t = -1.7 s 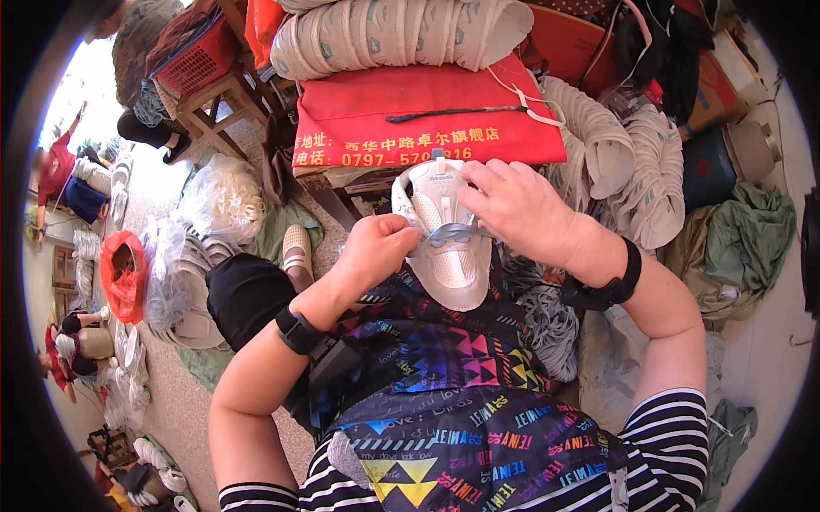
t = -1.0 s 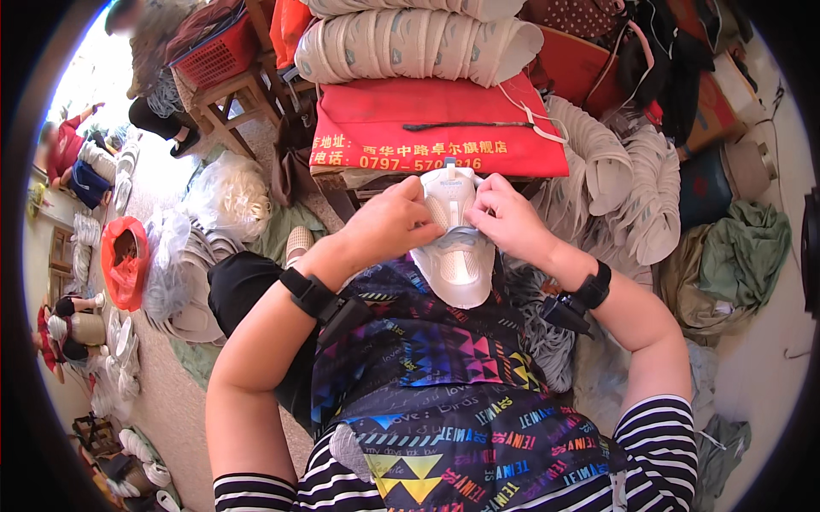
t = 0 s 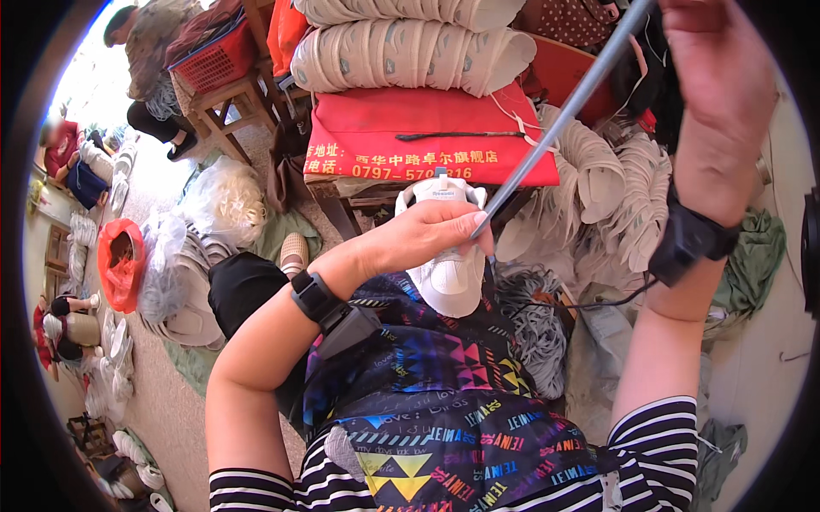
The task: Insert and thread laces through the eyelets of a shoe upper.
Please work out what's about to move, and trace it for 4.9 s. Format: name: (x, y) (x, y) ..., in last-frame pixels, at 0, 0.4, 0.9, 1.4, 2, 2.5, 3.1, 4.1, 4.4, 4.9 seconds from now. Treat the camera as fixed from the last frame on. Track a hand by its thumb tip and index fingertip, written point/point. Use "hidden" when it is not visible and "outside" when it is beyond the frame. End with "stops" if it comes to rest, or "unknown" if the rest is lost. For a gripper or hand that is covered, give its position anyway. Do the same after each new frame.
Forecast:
gray-blue flat shoelace: (484, 223) (443, 236) (452, 238) (441, 234) (440, 238) (438, 240) (438, 243) (442, 243) (443, 242) (432, 241)
left hand: (483, 220)/(492, 239) (461, 117)/(468, 169) (452, 76)/(463, 149) (295, 109)/(320, 111) (171, 201)/(175, 195) (323, 197)/(337, 197) (401, 237)/(406, 250) (404, 241)/(408, 227) (427, 228)/(419, 227) (394, 207)/(404, 205)

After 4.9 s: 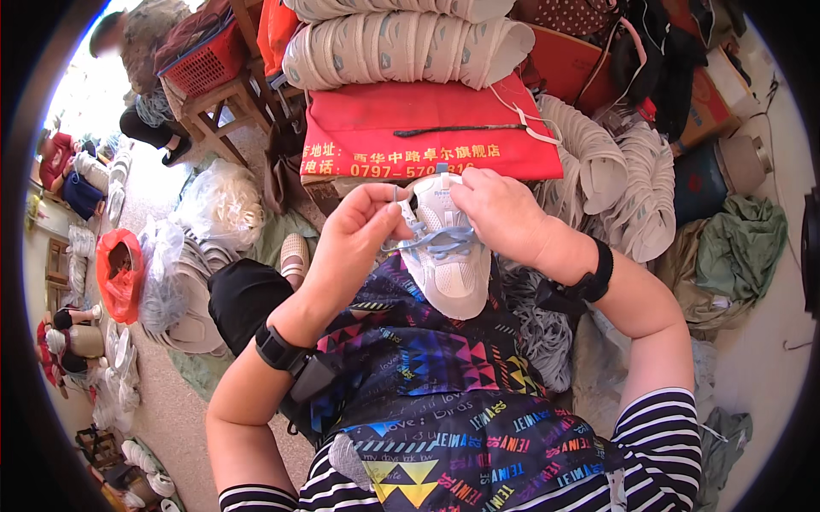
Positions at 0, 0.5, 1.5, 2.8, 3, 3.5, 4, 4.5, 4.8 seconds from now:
gray-blue flat shoelace: (439, 239) (433, 240) (430, 239) (448, 230) (460, 233) (463, 229) (451, 236) stops
left hand: (399, 205)/(409, 202) (390, 227)/(398, 222) (405, 246)/(410, 242) (427, 221)/(422, 221) (434, 220)/(427, 217) (431, 221)/(424, 219) (434, 227)/(427, 225) (432, 225)/(425, 224) (438, 229)/(432, 226)
right hand: (467, 209)/(464, 200) (462, 218)/(459, 202) (442, 210)/(437, 197) (265, 77)/(270, 61) (334, 32)/(337, 26) (381, 27)/(382, 22) (471, 224)/(476, 207) (467, 217)/(475, 210) (468, 217)/(477, 210)

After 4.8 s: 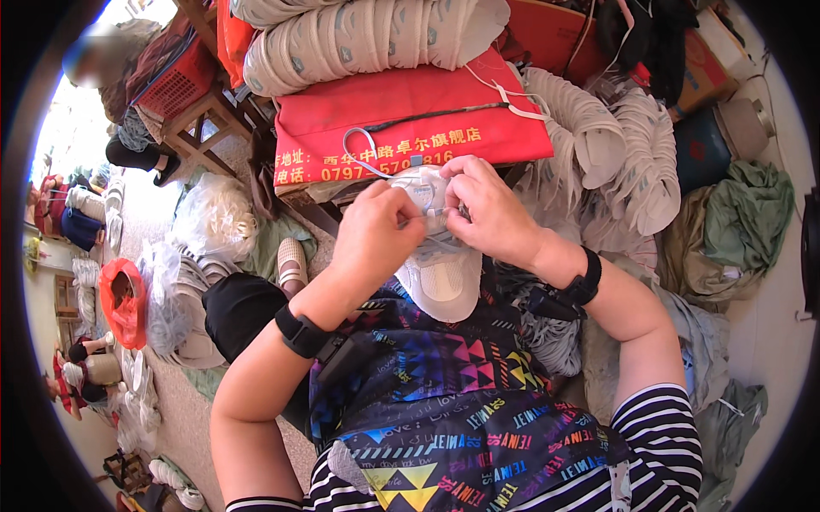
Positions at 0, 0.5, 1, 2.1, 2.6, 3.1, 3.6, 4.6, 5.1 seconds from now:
left hand: (420, 227)/(414, 224) (413, 218)/(405, 216) (404, 219)/(397, 211) (374, 233)/(370, 221) (388, 248)/(384, 241) (398, 237)/(391, 228) (387, 221)/(387, 213) (284, 224)/(282, 220) (375, 235)/(368, 216)
right hand: (452, 210)/(460, 202) (453, 210)/(459, 202) (452, 221)/(453, 206) (498, 185)/(502, 177) (627, 153)/(628, 143) (680, 151)/(684, 148) (454, 266)/(465, 254) (462, 207)/(465, 200) (454, 218)/(455, 209)

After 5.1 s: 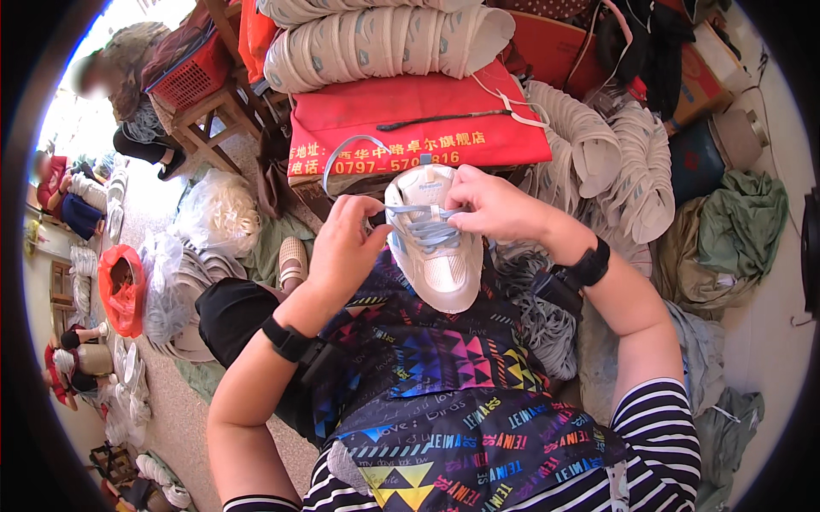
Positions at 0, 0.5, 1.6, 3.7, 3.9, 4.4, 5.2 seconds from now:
left hand: (382, 230)/(376, 211) (390, 221)/(381, 207) (406, 208)/(394, 220) (237, 254)/(232, 244) (321, 225)/(321, 208) (387, 220)/(392, 225) (396, 220)/(394, 206)
right hand: (457, 215)/(458, 207) (451, 201)/(454, 200) (450, 204)/(454, 210) (586, 205)/(590, 194) (507, 200)/(500, 193) (474, 215)/(479, 216) (475, 201)/(470, 192)

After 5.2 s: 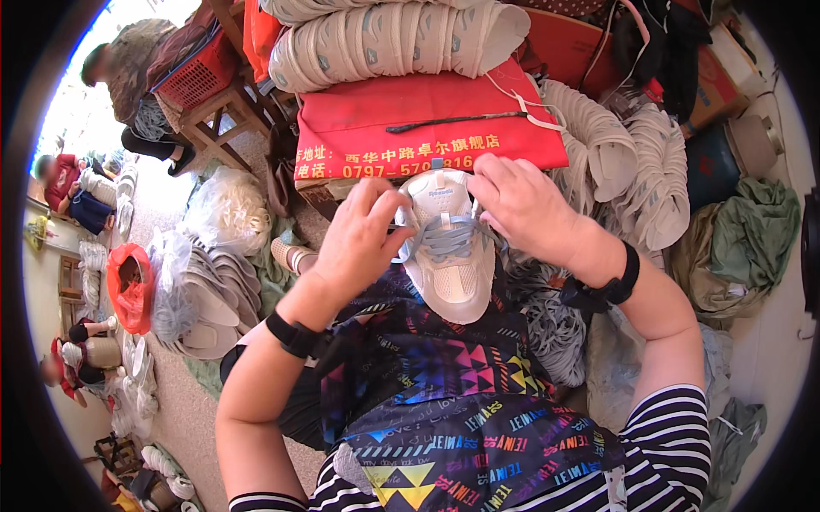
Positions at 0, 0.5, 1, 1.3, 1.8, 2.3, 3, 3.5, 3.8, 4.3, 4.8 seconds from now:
gray-blue flat shoelace: (446, 236) (445, 234) (428, 238) (433, 241) (442, 225) (442, 230) (440, 231) (443, 232) (445, 235) (441, 234) (433, 237)
left hand: (406, 226)/(404, 212) (416, 229)/(408, 225) (418, 130)/(436, 134) (376, 141)/(398, 137) (267, 209)/(272, 191) (348, 206)/(350, 189) (392, 226)/(393, 233) (397, 217)/(392, 211) (404, 228)/(406, 215) (424, 187)/(422, 189) (406, 145)/(424, 143)
right hand: (488, 208)/(483, 198) (472, 216)/(475, 210) (443, 130)/(437, 130) (434, 149)/(416, 162) (569, 145)/(562, 144) (514, 181)/(506, 191) (481, 208)/(490, 208) (486, 203)/(485, 185) (482, 214)/(479, 197) (453, 171)/(456, 169) (425, 171)/(410, 176)

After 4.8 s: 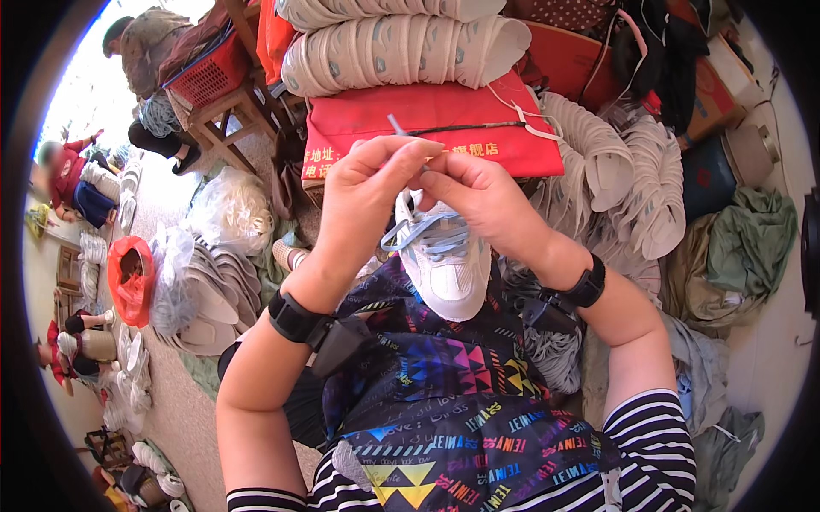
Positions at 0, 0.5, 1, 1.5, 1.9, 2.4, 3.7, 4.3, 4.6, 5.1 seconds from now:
white sneaker upper: (445, 252) (445, 252) (445, 252) (447, 245) (446, 246) (446, 245) (438, 248) (441, 248) (437, 249) (413, 259)
gray-blue flat shoelace: (434, 234) (439, 223) (442, 229) (441, 230) (441, 232) (443, 230) (436, 228) (451, 226) (449, 226) (425, 230)
white sneaker upper: hidden hidden hidden hidden hidden hidden hidden (389, 296) (381, 298) (313, 279)
left hand: (413, 146)/(429, 146) (320, 189)/(328, 171) (371, 207)/(373, 206) (391, 220)/(390, 217) (391, 224)/(387, 221) (399, 213)/(406, 195) (374, 277)/(373, 279) (394, 310)/(378, 287) (384, 314)/(372, 294) (304, 302)/(277, 287)
right hand: (429, 172)/(414, 177) (521, 145)/(512, 152) (489, 195)/(489, 207) (489, 213)/(491, 220) (483, 206)/(489, 209) (484, 197)/(472, 177) (462, 195)/(470, 191) (460, 196)/(470, 168) (456, 197)/(464, 169) (420, 215)/(415, 179)

